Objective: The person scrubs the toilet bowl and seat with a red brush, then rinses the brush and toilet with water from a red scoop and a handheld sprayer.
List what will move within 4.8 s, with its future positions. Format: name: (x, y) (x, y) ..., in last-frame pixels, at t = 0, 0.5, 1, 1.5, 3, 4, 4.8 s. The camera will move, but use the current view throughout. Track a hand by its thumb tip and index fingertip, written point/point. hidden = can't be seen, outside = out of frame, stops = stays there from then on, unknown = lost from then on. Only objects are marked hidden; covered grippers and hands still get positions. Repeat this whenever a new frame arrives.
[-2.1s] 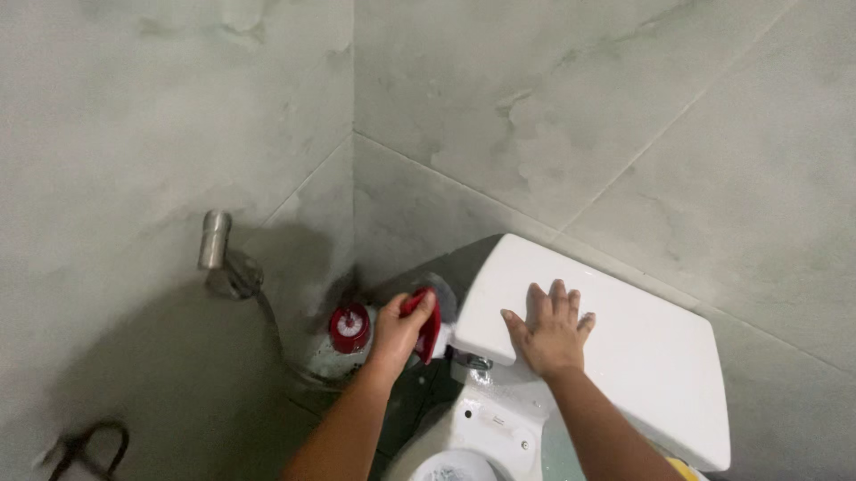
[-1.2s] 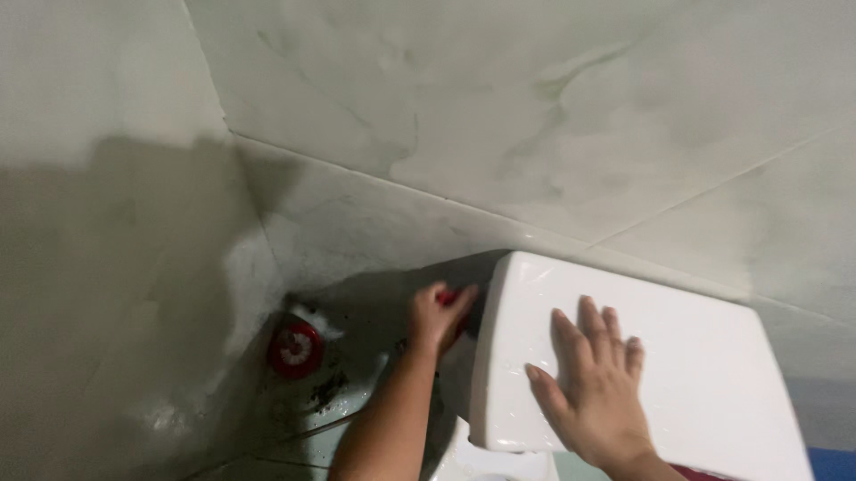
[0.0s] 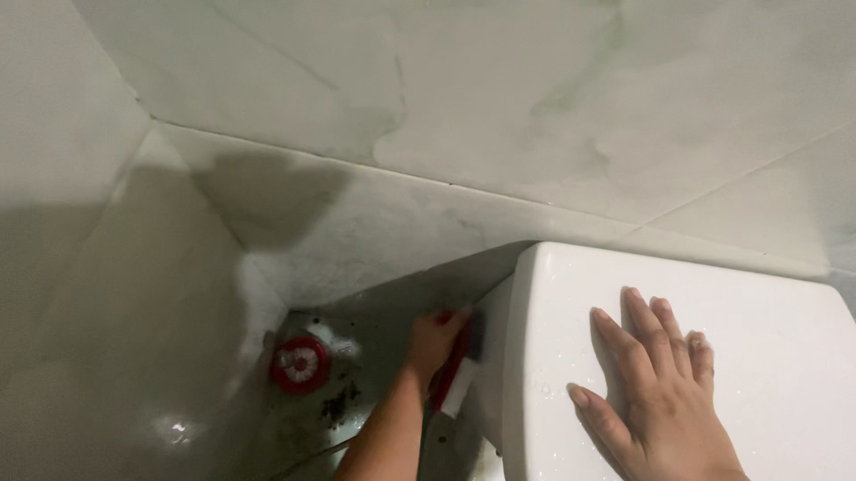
red hand scrub brush: (457, 358) (476, 356) outside outside (599, 434) (505, 447) outside
left hand: (467, 310)/(465, 332) (491, 307)/(478, 330) (470, 436)/(445, 453) outside outside outside outside
right hand: (576, 387)/(604, 311) (575, 389)/(599, 317) (566, 391)/(605, 313) outside (600, 430)/(607, 423) (515, 453)/(520, 449) outside

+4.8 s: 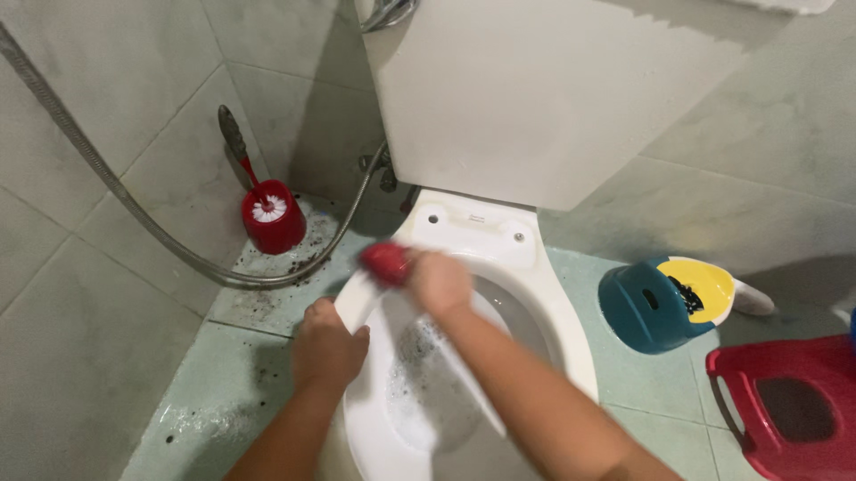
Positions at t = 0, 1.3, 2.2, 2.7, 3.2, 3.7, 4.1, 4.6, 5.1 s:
red hand scrub brush: (391, 265) (436, 216) (550, 306) (559, 445) outside (352, 318) (340, 351) (422, 272) (380, 326)
left hand: (366, 331)/(331, 308) (369, 333)/(338, 317) (368, 335)/(332, 318) (366, 331)/(328, 312) (283, 304)/(341, 314) (224, 345)/(307, 341) (281, 349)/(319, 349) (334, 324)/(330, 305) (329, 321)/(334, 307)
right hand: (408, 275)/(407, 265) (451, 221)/(455, 219) (549, 303)/(569, 308) (572, 449)/(582, 443) outside (373, 325)/(374, 321) (362, 361)/(371, 348) (422, 255)/(430, 268) (366, 343)/(371, 355)

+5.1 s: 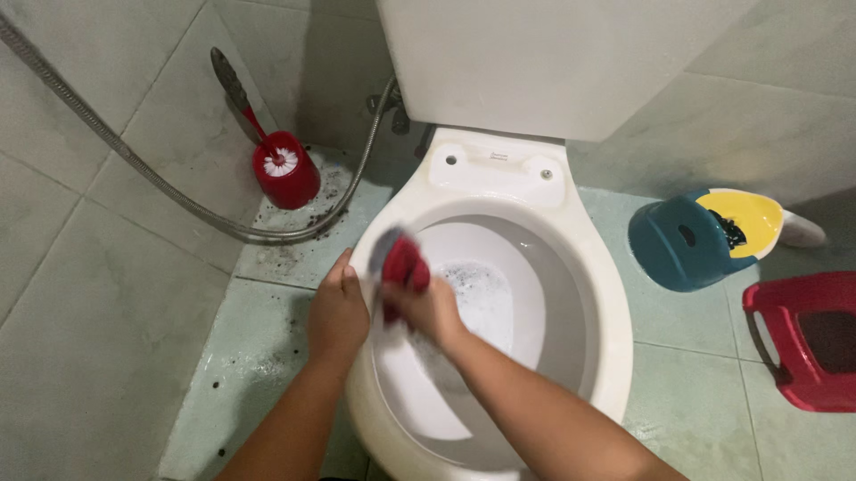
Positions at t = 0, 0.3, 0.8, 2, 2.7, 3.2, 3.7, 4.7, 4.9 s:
red hand scrub brush: (400, 273) (448, 225) (459, 225) (393, 337) (442, 401) (554, 408) (593, 267) (469, 315) (458, 327)
left hand: (347, 268)/(352, 255) (349, 267)/(348, 257) (350, 266)/(350, 253) (350, 262)/(350, 249) (352, 260)/(348, 246) (377, 266)/(346, 277) (383, 266)/(351, 278) (384, 261)/(350, 271) (380, 261)/(347, 270)
right hand: (387, 290)/(393, 301) (427, 219)/(428, 239) (442, 216)/(444, 235) (399, 289)/(396, 315) (407, 385)/(403, 377) (548, 424)/(527, 393) (549, 293)/(543, 287) (458, 321)/(473, 299) (442, 320)/(450, 311)

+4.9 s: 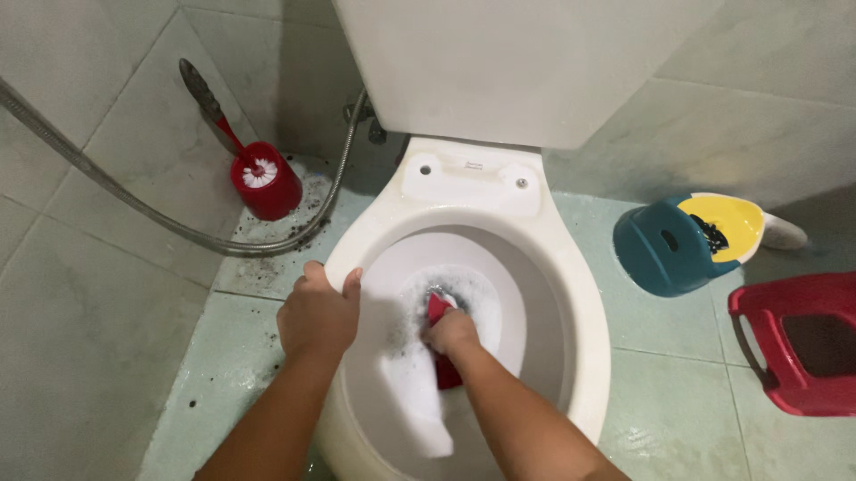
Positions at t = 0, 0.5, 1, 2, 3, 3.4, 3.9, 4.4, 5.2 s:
red hand scrub brush: (443, 337) (416, 271) (382, 316) (418, 356) (367, 335) (413, 452) (417, 446) (410, 323) (421, 270)
right hand: (426, 330)/(434, 320) (427, 245)/(425, 257) (368, 298)/(382, 313) (396, 349)/(415, 357) (378, 288)/(366, 308) (377, 420)/(397, 417) (388, 401)/(392, 414) (413, 313)/(414, 315) (436, 230)/(437, 232)

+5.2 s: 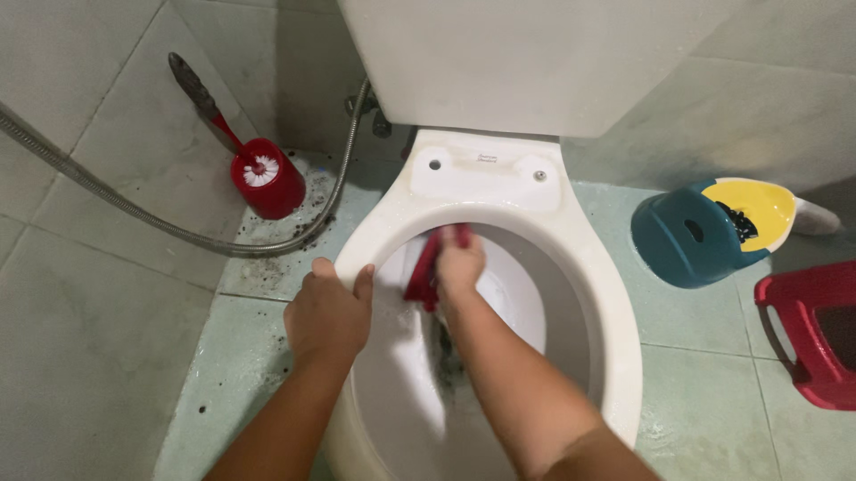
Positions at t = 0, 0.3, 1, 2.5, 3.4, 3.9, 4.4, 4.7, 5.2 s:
red hand scrub brush: (433, 265) (393, 325) (389, 337) (392, 332) (491, 458) (516, 412) (508, 394) (479, 347) (513, 409)
right hand: (448, 222)/(449, 224) (391, 275)/(383, 275) (381, 284)/(373, 289) (396, 294)/(390, 302) outside/(449, 437) (474, 450)/(476, 429) (465, 427)/(475, 417) (441, 359)/(455, 334) (484, 417)/(491, 412)

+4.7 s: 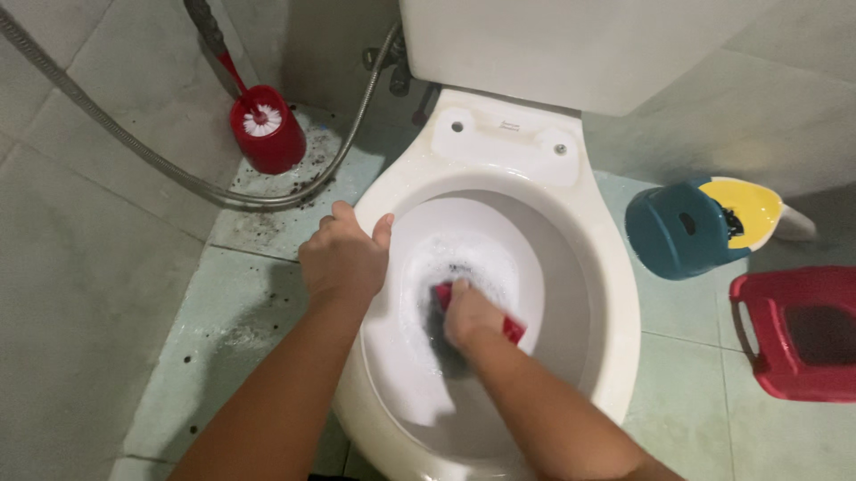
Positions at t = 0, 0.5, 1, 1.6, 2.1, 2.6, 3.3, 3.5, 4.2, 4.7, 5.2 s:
red hand scrub brush: (477, 313) (508, 371) (491, 350) (534, 263) (531, 288) (466, 321) (492, 221) (499, 237) (472, 236) (474, 293) (469, 239)
right hand: (440, 323)/(455, 300) (482, 376)/(487, 373) (494, 370)/(490, 328) (504, 266)/(503, 264) (501, 283)/(500, 284) (447, 325)/(455, 312) (448, 235)/(466, 235) (454, 225)/(478, 232) (445, 250)/(460, 258) (435, 315)/(457, 318) (493, 204)/(484, 215)

